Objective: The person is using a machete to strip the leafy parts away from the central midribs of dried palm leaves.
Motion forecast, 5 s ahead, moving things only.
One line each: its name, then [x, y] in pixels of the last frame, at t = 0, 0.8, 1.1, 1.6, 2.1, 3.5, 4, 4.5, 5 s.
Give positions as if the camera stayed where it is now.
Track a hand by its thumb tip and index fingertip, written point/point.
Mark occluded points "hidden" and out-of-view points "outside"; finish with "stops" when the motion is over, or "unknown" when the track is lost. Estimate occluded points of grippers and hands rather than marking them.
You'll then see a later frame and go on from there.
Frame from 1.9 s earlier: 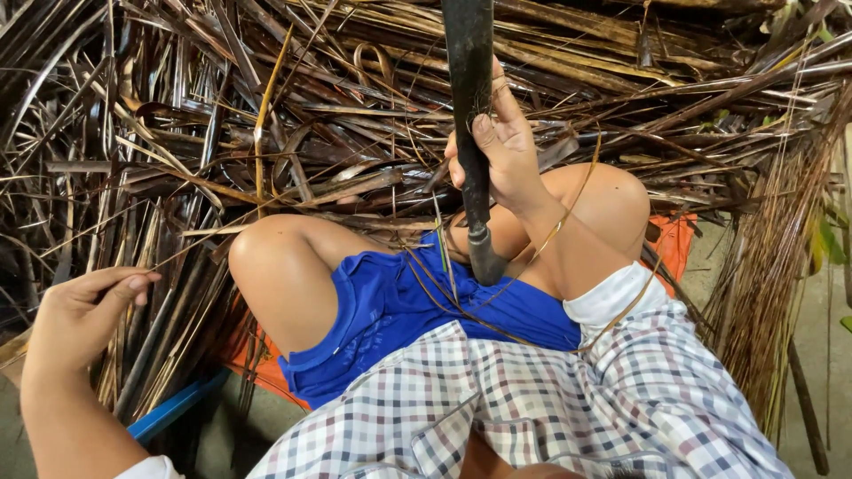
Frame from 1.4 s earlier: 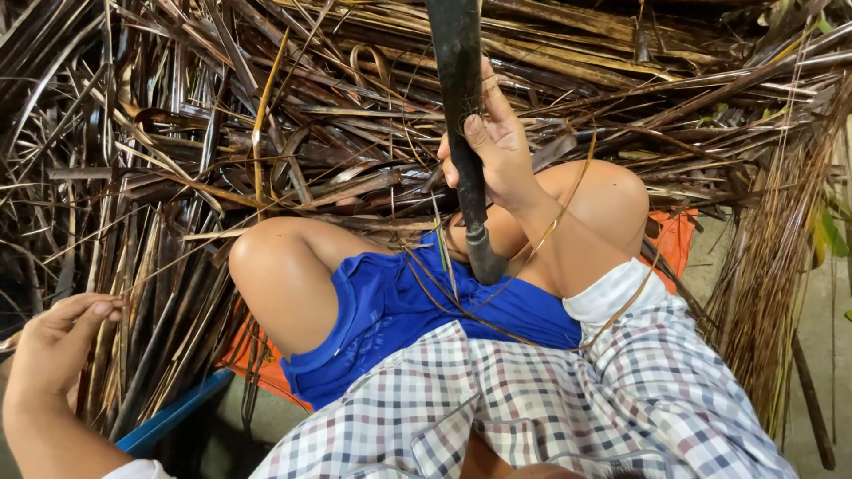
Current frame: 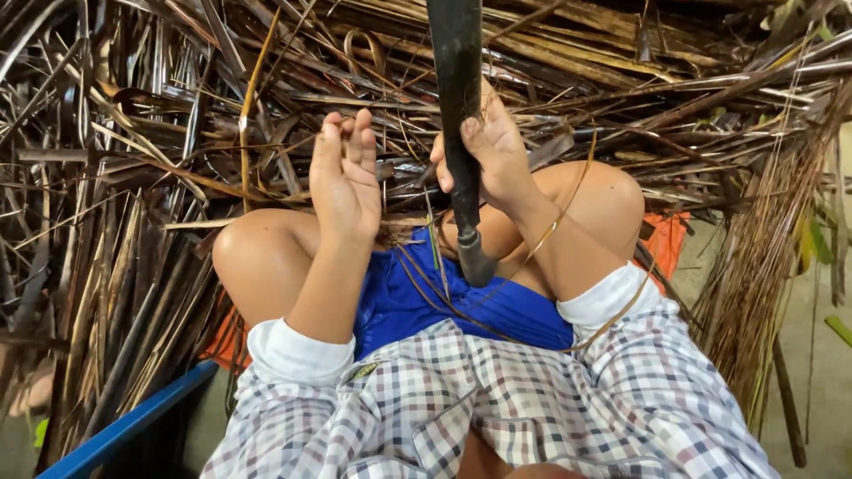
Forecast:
machete: [459, 113] [445, 118] [440, 122] [417, 127] [475, 112] [499, 118] [375, 141] [443, 130] [515, 119]
thin palm leaf midrib: [393, 120] [518, 79] [541, 61] [511, 90] [357, 122] [336, 152] [362, 152] [375, 160] [341, 165]
left hand: [327, 129]/[336, 122] [406, 121]/[396, 86] [406, 131]/[411, 150] [389, 157]/[407, 143] [331, 150]/[347, 155] [303, 176]/[318, 183] [349, 177]/[354, 175] [347, 181]/[358, 174] [305, 199]/[314, 190]
right hand: [465, 123]/[454, 81] [453, 143]/[460, 80] [450, 154]/[458, 88] [437, 172]/[447, 91] [478, 126]/[469, 100] [509, 91]/[539, 29] [409, 189]/[403, 110] [453, 156]/[465, 86] [527, 79]/[555, 19]

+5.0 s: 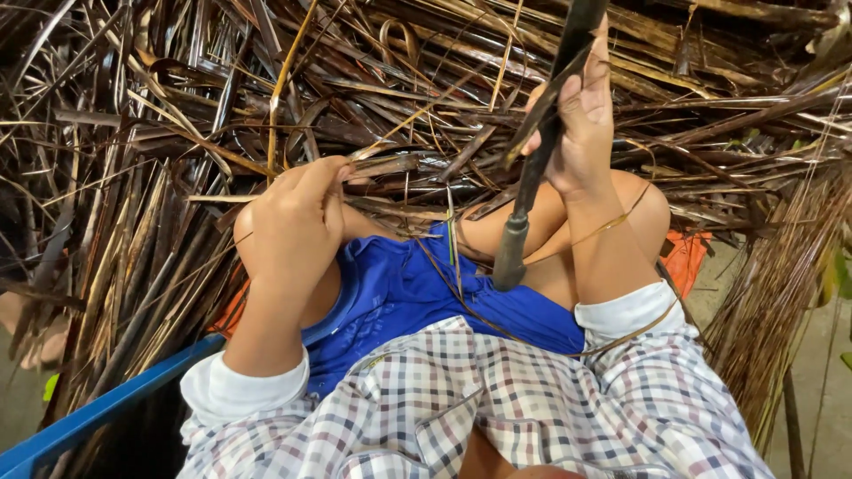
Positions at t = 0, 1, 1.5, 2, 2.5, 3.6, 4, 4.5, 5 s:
machete: [550, 117] [408, 131] [476, 129] [477, 87] [475, 80] [448, 121] [520, 119] [499, 118] [483, 120]
thin palm leaf midrib: [373, 146] [386, 154] [374, 161] [387, 135] [435, 130] [417, 144] [404, 129] stops
left hand: [334, 178]/[344, 170] [384, 159]/[391, 163] [352, 179]/[359, 181] [375, 161]/[392, 146] [436, 135]/[443, 128] [425, 152]/[428, 145] [378, 142]/[389, 138] [419, 136]/[410, 103] [409, 132]/[414, 125]
right hand: [568, 77]/[601, 19] [436, 170]/[436, 94] [479, 141]/[492, 74] [456, 149]/[455, 119] [469, 146]/[470, 89] [467, 148]/[481, 85] [521, 113]/[553, 52] [493, 132]/[531, 60] [484, 136]/[508, 70]

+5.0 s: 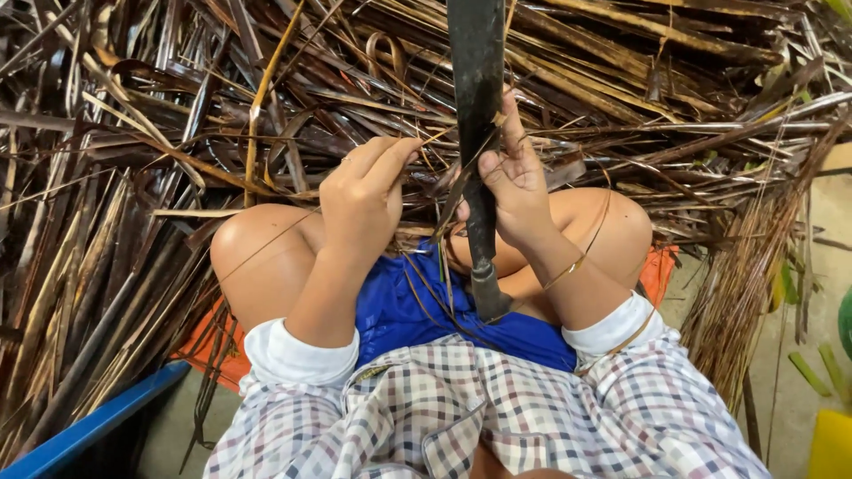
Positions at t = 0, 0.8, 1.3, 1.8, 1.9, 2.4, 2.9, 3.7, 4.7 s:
machete: [478, 140] [445, 157] [432, 199] stops
thin palm leaf midrib: [413, 149] [366, 141] [361, 211] [442, 194] [470, 199] [773, 220] [792, 335] [741, 319] hidden
left hand: [413, 153]/[419, 145] [353, 150]/[383, 128] [417, 180]/[433, 172] [449, 196]/[459, 194] [461, 205]/[472, 204] [427, 173]/[432, 166] [488, 197]/[491, 180] [550, 295]/[546, 288] [371, 286]/[363, 250]
right hand: [485, 157]/[510, 94] [444, 134]/[462, 93] [410, 184]/[448, 139] [477, 204]/[483, 195] [504, 207]/[497, 199] [739, 231]/[729, 225] [766, 421]/[766, 416] [685, 332]/[704, 321] [589, 107]/[583, 86]

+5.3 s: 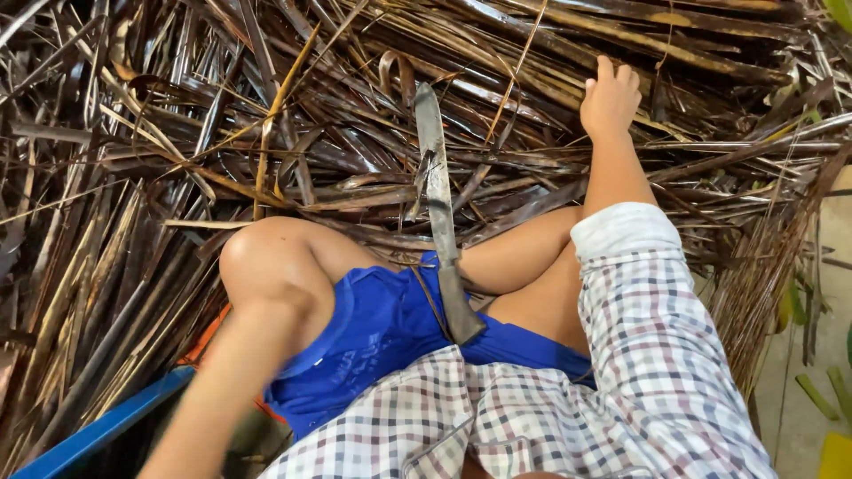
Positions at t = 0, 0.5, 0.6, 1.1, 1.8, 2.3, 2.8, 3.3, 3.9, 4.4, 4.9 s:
dried brown palm leaf: hidden hidden [616, 65] outside [765, 32] [563, 27] [348, 54] [225, 87] [351, 88] [289, 100] [288, 105]
left hand: [305, 307]/[259, 333] [326, 329]/[332, 326] [280, 324]/[288, 315] [401, 361]/[406, 341] [337, 414]/[347, 416] [532, 150]/[536, 115] [362, 82]/[380, 75] [205, 86]/[226, 75] [334, 78]/[369, 73] [255, 76]/[283, 63] [265, 75]/[291, 102]
right hand: [593, 79]/[601, 58] [605, 88]/[601, 84] [613, 83]/[608, 84] [647, 6]/outside outside/[842, 14] [564, 37]/[557, 14] [455, 167]/[442, 162] [495, 111]/[501, 122] [433, 161]/[420, 155] [478, 128]/[465, 143] [448, 164]/[459, 170]

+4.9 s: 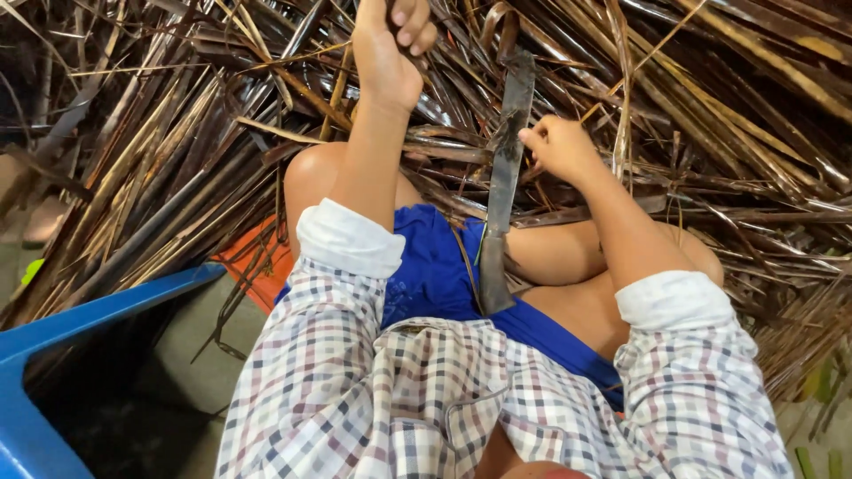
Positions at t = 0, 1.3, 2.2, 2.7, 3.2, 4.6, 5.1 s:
machete: [503, 184] [669, 59] [537, 80] [538, 90] [567, 105] [546, 120] [553, 119]
dried brown palm leaf: [395, 16] outside [634, 27] [614, 36] [640, 46] [575, 39] [578, 45]
left hand: outside/[400, 14] [521, 39]/[532, 33] [529, 79]/[541, 98] [537, 92]/[519, 112] [531, 91]/[554, 66] [548, 75]/[551, 73] [543, 78]/[541, 88]
right hand: [521, 133]/[529, 143] [657, 94]/[668, 83] [542, 138]/[569, 65] [541, 137]/[557, 69] [571, 103]/[597, 44] [544, 110]/[572, 54] [553, 102]/[589, 49]

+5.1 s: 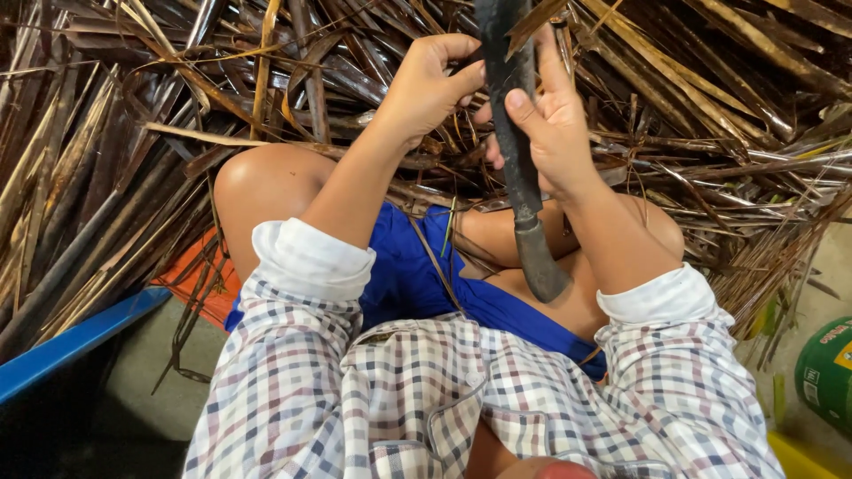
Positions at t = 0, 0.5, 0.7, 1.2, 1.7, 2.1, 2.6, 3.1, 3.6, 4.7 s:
machete: [513, 117] [556, 108] [570, 100] [587, 91] [604, 84] [625, 74] [666, 60] [692, 55] [589, 74] [478, 91]
dried brown palm leaf: [532, 21] [547, 35] [560, 31] [566, 33] [537, 19] outside outside outside outside [535, 13]
left hand: [497, 63]/[496, 74] [485, 69]/[482, 75] [481, 69]/[479, 76] [467, 67]/[467, 65] [407, 41]/[405, 24] [353, 10]/outside outside outside [467, 9]/outside [430, 54]/[452, 60]
right hand: [511, 93]/[544, 24] [565, 57]/outside [585, 40]/outside [612, 23]/outside [640, 9]/outside [670, 1]/outside outside outside [591, 58]/outside [483, 104]/[496, 18]

